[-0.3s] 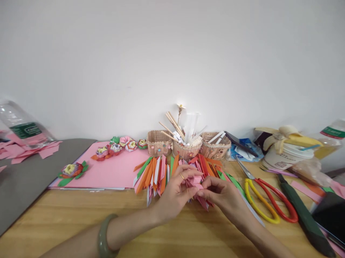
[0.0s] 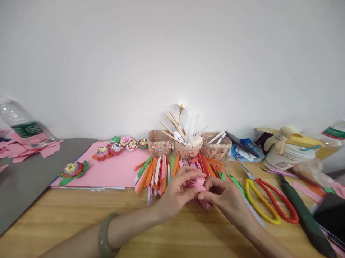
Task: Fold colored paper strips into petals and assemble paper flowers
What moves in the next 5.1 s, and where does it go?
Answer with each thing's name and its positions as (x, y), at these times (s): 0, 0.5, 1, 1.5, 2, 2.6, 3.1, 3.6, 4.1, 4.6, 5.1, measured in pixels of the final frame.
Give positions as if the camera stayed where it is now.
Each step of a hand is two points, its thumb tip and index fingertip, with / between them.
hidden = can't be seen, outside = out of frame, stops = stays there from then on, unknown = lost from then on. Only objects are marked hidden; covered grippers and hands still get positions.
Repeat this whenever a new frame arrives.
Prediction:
pink folded paper flower: (196, 184) (194, 182) (193, 182) (191, 182) (184, 176) (187, 176) (192, 181) (197, 180) (197, 179) (196, 175) (194, 177)
left hand: (202, 188)/(207, 177) (200, 185)/(203, 176) (199, 185)/(203, 176) (195, 185)/(197, 177) (190, 176)/(188, 169) (182, 164)/(193, 164) (186, 166)/(199, 176) (195, 174)/(199, 167) (199, 175)/(199, 167) (199, 179)/(196, 164) (200, 183)/(199, 167)
right hand: (195, 193)/(206, 196) (197, 187)/(202, 196) (196, 189)/(200, 197) (201, 186)/(196, 186) (203, 192)/(191, 178) (209, 186)/(200, 179) (205, 185)/(201, 178) (207, 183)/(204, 177) (206, 185)/(205, 180) (206, 182)/(203, 187) (201, 185)/(203, 193)

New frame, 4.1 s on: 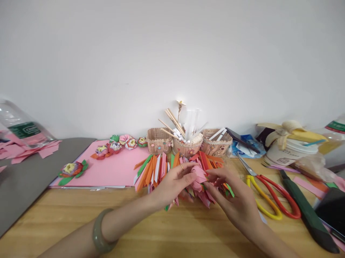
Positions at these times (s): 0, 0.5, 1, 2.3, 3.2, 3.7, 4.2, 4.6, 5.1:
pink folded paper flower: (198, 177) (196, 172) (195, 175) (194, 176) (196, 179) (196, 179) (196, 181) (195, 179) (192, 173)
left hand: (199, 173)/(199, 164) (199, 177)/(197, 162) (200, 181)/(199, 165) (202, 182)/(198, 167) (204, 185)/(201, 171) (204, 184)/(201, 171) (203, 186)/(201, 172) (202, 184)/(200, 171) (195, 175)/(191, 165)
right hand: (207, 183)/(206, 177) (206, 179)/(203, 184) (202, 182)/(204, 191) (202, 185)/(203, 192) (202, 188)/(206, 196) (201, 189)/(207, 196) (198, 191)/(208, 195) (200, 189)/(207, 194) (201, 183)/(200, 179)

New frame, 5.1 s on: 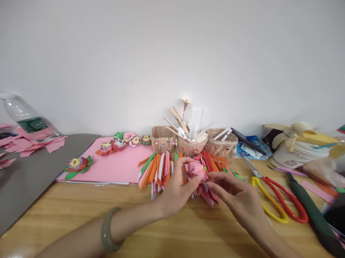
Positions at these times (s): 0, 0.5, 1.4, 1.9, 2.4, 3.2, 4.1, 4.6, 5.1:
pink folded paper flower: (197, 172) (198, 176) (197, 173) (200, 178) (205, 178) stops
left hand: (201, 175)/(196, 165) (204, 182)/(199, 168) (195, 169)/(195, 164) (194, 168)/(206, 163) (199, 177)/(208, 164) (201, 184)/(208, 164) (206, 189)/(207, 161) (209, 186)/(206, 168) (209, 184)/(203, 167)
right hand: (206, 183)/(205, 178) (207, 181)/(208, 190) (215, 189)/(211, 190) (221, 180)/(214, 181) (216, 178)/(211, 185) (217, 178)/(213, 183) (211, 182)/(214, 192) (212, 182)/(211, 188) (214, 180)/(209, 185)

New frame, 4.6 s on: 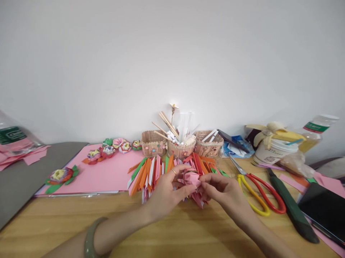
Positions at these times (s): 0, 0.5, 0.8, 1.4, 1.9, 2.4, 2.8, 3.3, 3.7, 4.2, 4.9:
right hand: (198, 182)/(198, 189) (200, 180)/(196, 186) (199, 183)/(199, 190) (198, 184)/(199, 192) (196, 188)/(199, 196) (194, 196)/(202, 198) (197, 183)/(196, 191) (193, 191)/(200, 196) (193, 185)/(196, 194) (191, 193)/(199, 198) (191, 191)/(194, 196)

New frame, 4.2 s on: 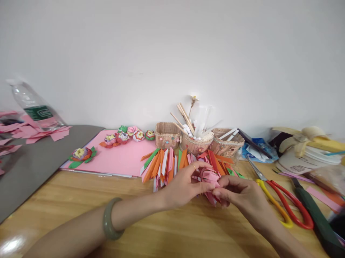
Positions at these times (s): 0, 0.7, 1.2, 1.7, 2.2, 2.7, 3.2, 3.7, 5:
pink folded paper flower: (210, 179) (205, 180) (210, 183) (189, 197) (179, 201) (169, 196) (170, 200) (171, 201) (169, 194)
left hand: (218, 187)/(215, 171) (214, 185)/(212, 172) (218, 189)/(213, 173) (200, 207)/(192, 183) (186, 212)/(183, 189) (174, 200)/(171, 182) (177, 205)/(173, 187) (178, 208)/(174, 188) (176, 205)/(169, 185)
right hand: (210, 191)/(217, 197) (211, 189)/(211, 195) (209, 190)/(215, 195) (197, 208)/(193, 206) (181, 217)/(184, 217) (174, 202)/(177, 205) (174, 209)/(177, 211) (176, 211)/(177, 212) (178, 199)/(177, 201)

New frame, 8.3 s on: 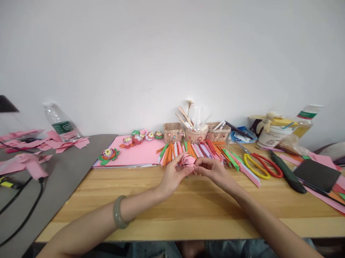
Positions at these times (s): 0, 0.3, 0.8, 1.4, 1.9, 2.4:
right hand: (193, 167)/(195, 172) (194, 166)/(196, 172) (195, 168)/(194, 170) (196, 167)/(196, 170) (196, 169)/(197, 173) (194, 174)/(199, 174)

